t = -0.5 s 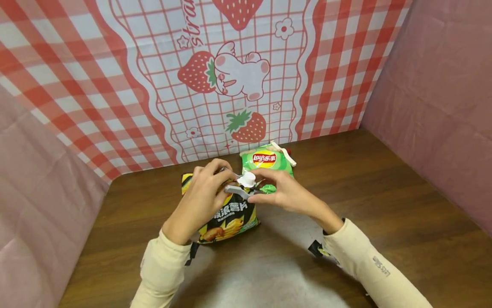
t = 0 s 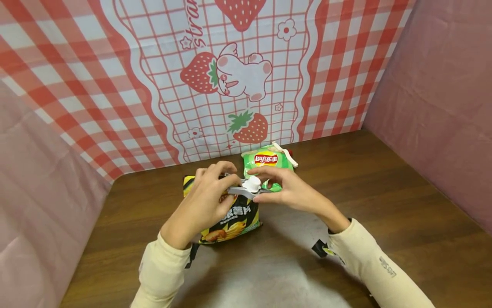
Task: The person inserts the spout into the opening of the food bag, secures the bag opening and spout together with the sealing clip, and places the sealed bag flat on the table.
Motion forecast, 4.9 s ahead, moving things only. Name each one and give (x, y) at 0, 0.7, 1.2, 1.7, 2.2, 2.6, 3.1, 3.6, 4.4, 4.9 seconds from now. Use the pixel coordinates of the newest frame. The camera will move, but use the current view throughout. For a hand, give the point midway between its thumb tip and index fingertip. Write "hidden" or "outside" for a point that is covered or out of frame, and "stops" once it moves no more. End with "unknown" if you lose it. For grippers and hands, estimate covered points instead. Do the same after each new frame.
black and yellow chip bag: (227, 211) (226, 212) (227, 213) (228, 213) (226, 213) (225, 213) (226, 213) (227, 214) (213, 218) (208, 208)
grey sealing clip with white spout: (248, 188) (247, 182) (247, 184) (249, 186) (247, 188) (247, 188) (248, 190) (248, 187) (233, 189) (223, 172)
left hand: (244, 190) (230, 180) (233, 181) (238, 185) (237, 187) (237, 187) (237, 189) (236, 185) (219, 184) (211, 166)
right hand: (255, 187) (253, 184) (253, 185) (252, 188) (249, 192) (248, 193) (249, 194) (248, 190) (258, 198) (273, 199)

